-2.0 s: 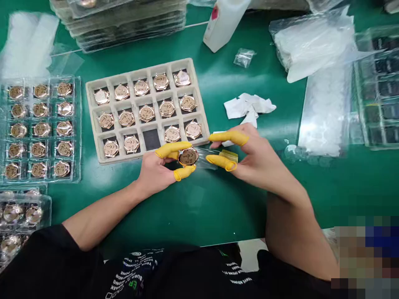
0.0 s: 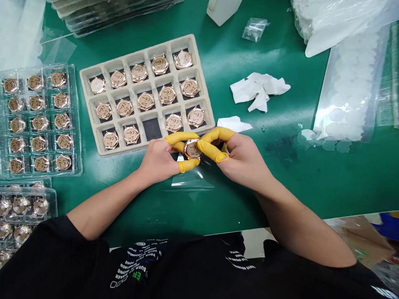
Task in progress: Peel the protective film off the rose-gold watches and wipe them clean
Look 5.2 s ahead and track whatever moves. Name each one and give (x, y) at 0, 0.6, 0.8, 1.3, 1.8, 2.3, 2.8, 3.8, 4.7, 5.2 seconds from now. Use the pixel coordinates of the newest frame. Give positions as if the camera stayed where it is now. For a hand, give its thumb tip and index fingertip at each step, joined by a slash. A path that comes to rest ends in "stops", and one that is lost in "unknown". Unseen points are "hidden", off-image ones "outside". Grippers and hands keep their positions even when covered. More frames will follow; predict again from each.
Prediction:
rose-gold watch case: (193, 149) (194, 148) (194, 148) (193, 147) (192, 147) (192, 149) (191, 149) (195, 143) (166, 134) (151, 129)
rose-gold watch case: (131, 134) (131, 134) (131, 134) (131, 134) (131, 134) (131, 134) (131, 134) (131, 134) (129, 139) (194, 153)
small yellow scraper pad: (235, 145) (235, 145) (231, 148) (214, 146) (214, 140) (193, 158) (191, 162) (219, 149) hidden hidden
left hand: (196, 163)/(197, 139) (196, 163)/(197, 139) (197, 163)/(197, 139) (196, 162)/(198, 138) (196, 162)/(196, 138) (192, 164)/(194, 140) (195, 165)/(194, 141) (199, 162)/(199, 135) (201, 169)/(194, 160) (200, 167)/(198, 140)
right hand: (196, 147)/(200, 148) (228, 138)/(237, 131) (243, 153)/(244, 151) (216, 146)/(221, 151) (220, 146)/(210, 143) (213, 160)/(201, 171) (209, 160)/(195, 170) (199, 148)/(197, 132) (142, 136)/(131, 136) (188, 156)/(198, 135)

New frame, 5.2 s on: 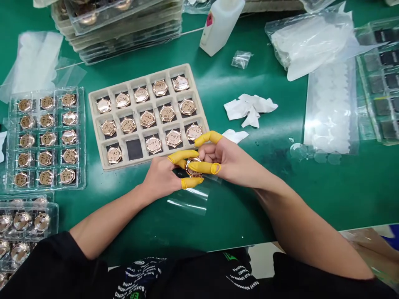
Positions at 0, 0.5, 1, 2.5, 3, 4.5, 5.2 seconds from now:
small white wiping tissue: (235, 135) (226, 140) (210, 155) (200, 156) (234, 140) stops
left hand: (201, 180)/(198, 155) (195, 173)/(193, 154) (196, 174)/(193, 153) (198, 176)/(193, 155) (198, 175)/(193, 155) (198, 177)/(195, 155) (199, 179)/(198, 155)
right hand: (189, 170)/(197, 150) (226, 140)/(221, 137) (195, 161)/(190, 162) (197, 160)/(196, 162) (217, 149)/(214, 136) (204, 162)/(204, 161) (198, 162)/(201, 165)

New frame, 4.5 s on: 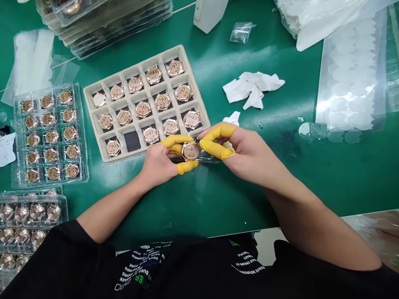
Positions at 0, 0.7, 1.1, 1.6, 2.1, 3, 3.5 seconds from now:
small yellow scraper pad: (220, 146) (220, 146) (220, 146) (220, 146) (220, 146) (215, 143) (209, 149)
small white wiping tissue: (232, 119) (232, 119) (232, 119) (232, 119) (237, 117) (246, 113) (246, 113)
right hand: (200, 148)/(201, 148) (195, 149)/(198, 152) (195, 149)/(198, 151) (208, 133)/(208, 138) (235, 122)/(238, 122) (215, 147)/(216, 145) (196, 157)/(200, 154)

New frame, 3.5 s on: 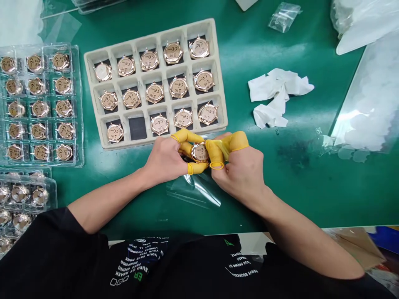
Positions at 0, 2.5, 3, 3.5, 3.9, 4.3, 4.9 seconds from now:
rose-gold watch case: (200, 153) (134, 128) stops
small yellow scraper pad: (219, 148) (241, 133) (241, 133) (241, 133) hidden hidden hidden
clear sheet of round films: hidden hidden hidden (281, 256) (198, 192) stops
left hand: (205, 167)/(203, 145) (197, 143)/(201, 128) (195, 145)/(202, 133) (199, 139)/(205, 127) (82, 130)/(89, 123) (91, 139)/(100, 132) (106, 140)/(106, 133)
right hand: (206, 154)/(211, 153) (346, 161)/(371, 163) unknown

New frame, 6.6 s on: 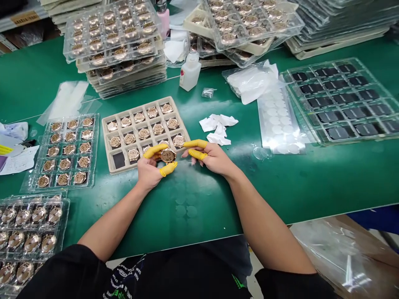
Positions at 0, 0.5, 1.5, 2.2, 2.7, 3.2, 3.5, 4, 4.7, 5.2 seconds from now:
rose-gold watch case: (168, 155) (187, 164) (178, 161) (179, 162) (188, 163) (190, 168) (186, 162) stops
small white wiping tissue: (218, 137) (218, 137) (196, 157) (189, 160) (217, 143) stops
left hand: (179, 166)/(167, 148) (191, 175)/(190, 158) (189, 170)/(188, 153) (189, 172)/(189, 155) (190, 171)/(192, 159) (191, 172)/(196, 164) (187, 167)/(189, 156) (189, 170)/(188, 153) stops
right hand: (186, 153)/(180, 148) (190, 153)/(183, 148) (187, 157)/(185, 158) (187, 160)/(185, 161) (206, 147)/(204, 138) (196, 161)/(198, 145) (196, 159)/(200, 145) (202, 159)/(199, 159) (187, 160)/(191, 159) (186, 159)/(189, 160)

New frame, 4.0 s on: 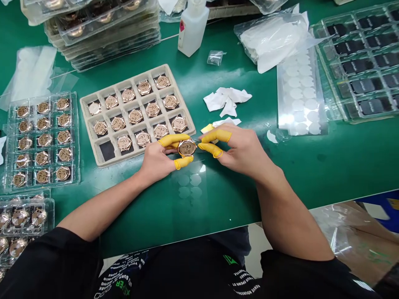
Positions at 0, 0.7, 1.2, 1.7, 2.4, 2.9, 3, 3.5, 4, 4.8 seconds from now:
right hand: (206, 145)/(202, 146) (188, 148)/(192, 146) (187, 147)/(190, 148) (228, 118)/(229, 122) (189, 143)/(190, 145) (189, 144)/(192, 146) (190, 143)/(192, 147) (192, 146)/(192, 148) (187, 152)/(192, 148) (185, 149)/(191, 147)

